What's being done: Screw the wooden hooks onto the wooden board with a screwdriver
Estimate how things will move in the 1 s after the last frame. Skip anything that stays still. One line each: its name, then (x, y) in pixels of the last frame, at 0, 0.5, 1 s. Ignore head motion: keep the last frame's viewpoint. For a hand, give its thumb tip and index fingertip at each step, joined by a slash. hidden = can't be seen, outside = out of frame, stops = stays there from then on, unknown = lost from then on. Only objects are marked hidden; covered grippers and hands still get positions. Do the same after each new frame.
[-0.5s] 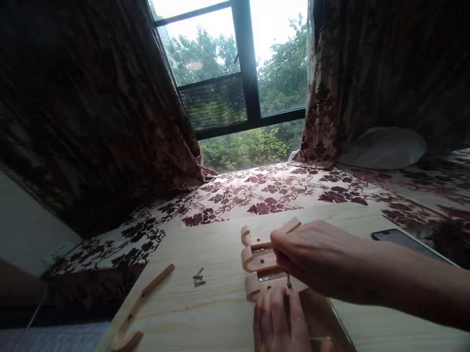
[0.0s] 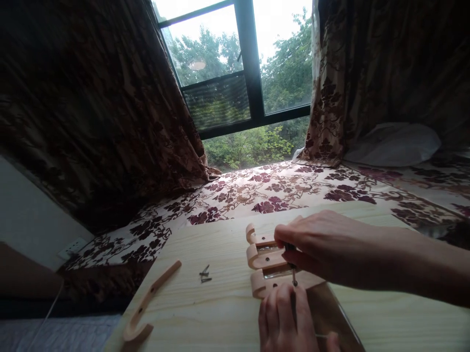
small dark-handled screwdriver: (292, 262) (295, 257) (305, 263)
left hand: (333, 328)/(302, 287) (324, 323)/(302, 286) (333, 328)/(302, 286)
right hand: (291, 254)/(299, 258) (291, 250)/(294, 252) (303, 257)/(307, 268)

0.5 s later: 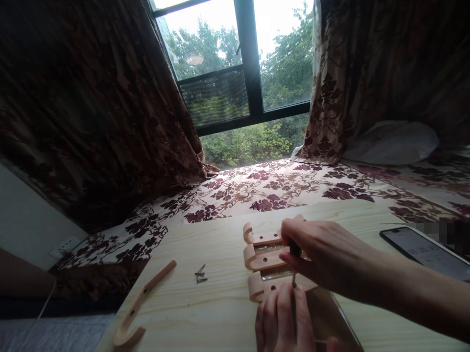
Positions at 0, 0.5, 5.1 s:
small dark-handled screwdriver: (295, 258) (305, 264) (293, 261)
left hand: (325, 328)/(301, 287) (334, 332)/(301, 287) unknown
right hand: (291, 251)/(293, 252) (304, 258)/(307, 270) (291, 254)/(299, 261)

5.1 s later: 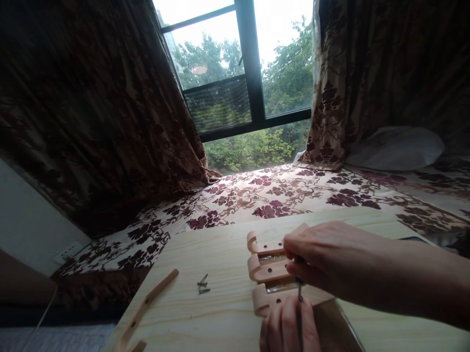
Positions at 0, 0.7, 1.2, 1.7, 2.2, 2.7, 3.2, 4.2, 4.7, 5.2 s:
small dark-handled screwdriver: (299, 274) (300, 273) (300, 280) (300, 282) (301, 281) (301, 275) (300, 277) (301, 278) (293, 281) (288, 256)
brown board with wooden hooks: hidden hidden (293, 293) (294, 293) (294, 293) (294, 293) (294, 293) (294, 291) (291, 288) (288, 284)
right hand: (297, 265)/(306, 273) (301, 267)/(311, 273) (297, 265)/(313, 273) (296, 266)/(315, 275) (306, 271)/(324, 283) (301, 266)/(314, 272) (292, 258)/(310, 265) (296, 260)/(311, 267) (289, 264)/(296, 274) (278, 248)/(281, 254)

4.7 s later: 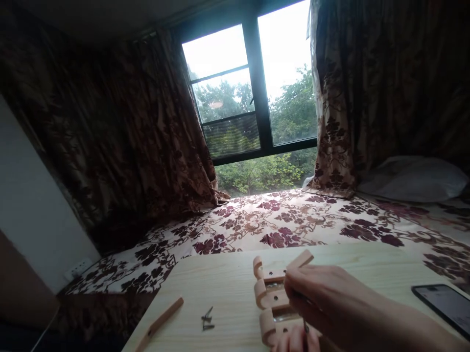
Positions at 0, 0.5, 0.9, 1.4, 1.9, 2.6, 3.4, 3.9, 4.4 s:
small dark-handled screwdriver: (304, 321) (299, 291) (304, 291) (303, 290) (306, 291) (303, 288) (304, 288) (300, 292) (299, 292)
brown board with wooden hooks: (303, 330) (298, 323) (302, 317) (300, 315) (301, 314) (299, 311) stops
right hand: (299, 300)/(307, 313) (288, 281)/(292, 289) (296, 277)/(299, 283) (296, 277)/(303, 284) (297, 280)/(305, 287) (295, 276)/(303, 290) (295, 271)/(305, 284) (289, 281)/(298, 294) (290, 278)/(289, 290)

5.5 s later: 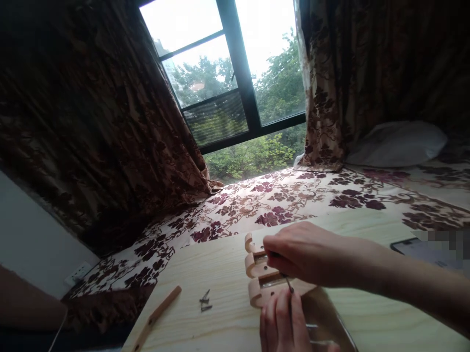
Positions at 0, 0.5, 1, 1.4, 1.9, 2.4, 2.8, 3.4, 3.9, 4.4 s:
right hand: (274, 262)/(282, 266) (281, 261)/(290, 269) (284, 266)/(291, 269) (288, 264)/(296, 265) (284, 262)/(297, 267) (285, 264)/(300, 272) (296, 265)/(302, 272) (296, 266)/(304, 275) (289, 264)/(298, 265) (287, 263)/(304, 272)

